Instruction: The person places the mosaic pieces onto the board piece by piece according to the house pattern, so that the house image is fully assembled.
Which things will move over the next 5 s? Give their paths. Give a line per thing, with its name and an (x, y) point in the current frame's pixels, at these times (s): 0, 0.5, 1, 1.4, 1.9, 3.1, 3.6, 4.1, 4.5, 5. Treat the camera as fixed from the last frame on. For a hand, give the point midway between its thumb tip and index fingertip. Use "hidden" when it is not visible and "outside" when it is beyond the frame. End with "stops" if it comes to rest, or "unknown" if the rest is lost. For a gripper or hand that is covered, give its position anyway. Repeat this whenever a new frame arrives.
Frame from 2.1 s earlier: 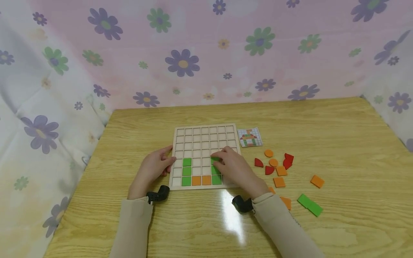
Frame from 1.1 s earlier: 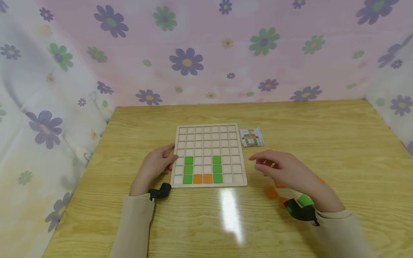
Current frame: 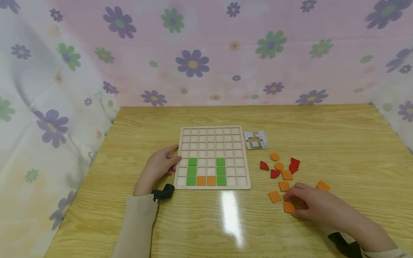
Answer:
orange square tile: (289, 207) (280, 197) (276, 197) (274, 190) (254, 176) (202, 155) (195, 154) stops
right hand: (291, 209) (285, 200) (281, 198) (278, 194) (258, 177) (203, 154) (198, 154) (197, 151) stops

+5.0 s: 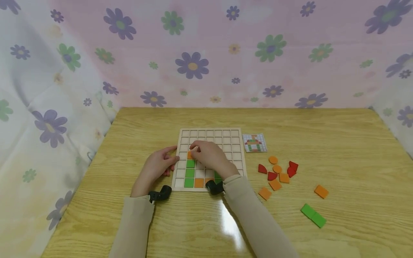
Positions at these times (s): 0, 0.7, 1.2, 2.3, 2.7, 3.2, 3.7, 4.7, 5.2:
orange square tile: (321, 191) (321, 191) (321, 191) (320, 192) (319, 192) (319, 188) (314, 188) (276, 178) (232, 165)
right hand: (194, 152) (205, 161) (226, 167) (305, 177) (321, 183) (321, 190) (316, 189) (277, 179) (235, 165)

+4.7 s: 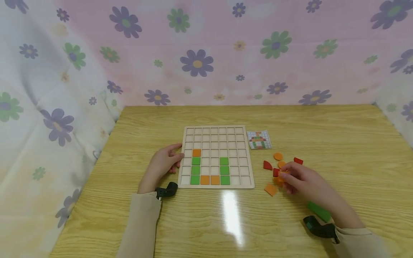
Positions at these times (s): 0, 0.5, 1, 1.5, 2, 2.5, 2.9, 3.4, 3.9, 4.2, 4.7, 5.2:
orange square tile: (283, 174) (238, 163) (220, 158) (210, 151) (207, 152) stops
right hand: (284, 176) (241, 162) (222, 157) (212, 151) (210, 153) (208, 154) (211, 153) (232, 165) (264, 172) (283, 172) (293, 175) (293, 176)

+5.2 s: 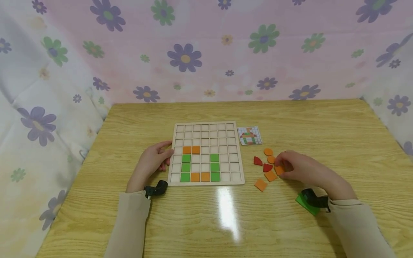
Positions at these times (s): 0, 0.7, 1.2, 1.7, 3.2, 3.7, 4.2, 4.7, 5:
orange square tile: (279, 170) (278, 169) (279, 168) (278, 169) (211, 151) (204, 145) (206, 149) stops
right hand: (282, 172) (280, 170) (281, 170) (278, 172) (213, 151) (206, 145) stops

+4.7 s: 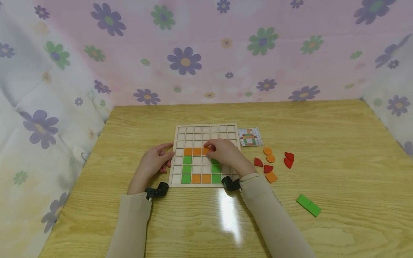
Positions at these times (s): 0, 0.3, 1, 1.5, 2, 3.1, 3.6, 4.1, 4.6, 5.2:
orange square tile: (271, 177) (271, 177) hidden hidden hidden (268, 175) (267, 173) (268, 172) (252, 157) (232, 148)
right hand: (209, 151) (207, 149) (223, 160) (248, 167) (264, 174) (271, 177) (269, 177) (267, 175) (251, 161) (233, 149)

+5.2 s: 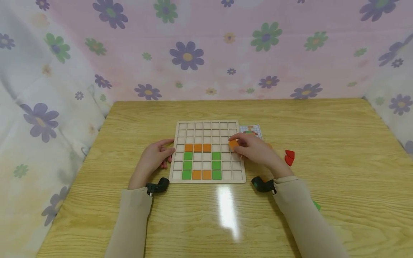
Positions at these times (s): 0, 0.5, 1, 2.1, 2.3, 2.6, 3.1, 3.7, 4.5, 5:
orange square tile: (234, 145) (221, 146) (217, 146) stops
red quarter-circle tile: hidden hidden hidden hidden hidden hidden (252, 152) (252, 151) (250, 145) (228, 144)
right hand: (234, 146) (222, 146) (220, 147) (226, 139) (228, 141) (243, 148) (253, 154) (254, 156) (249, 149) (229, 149)

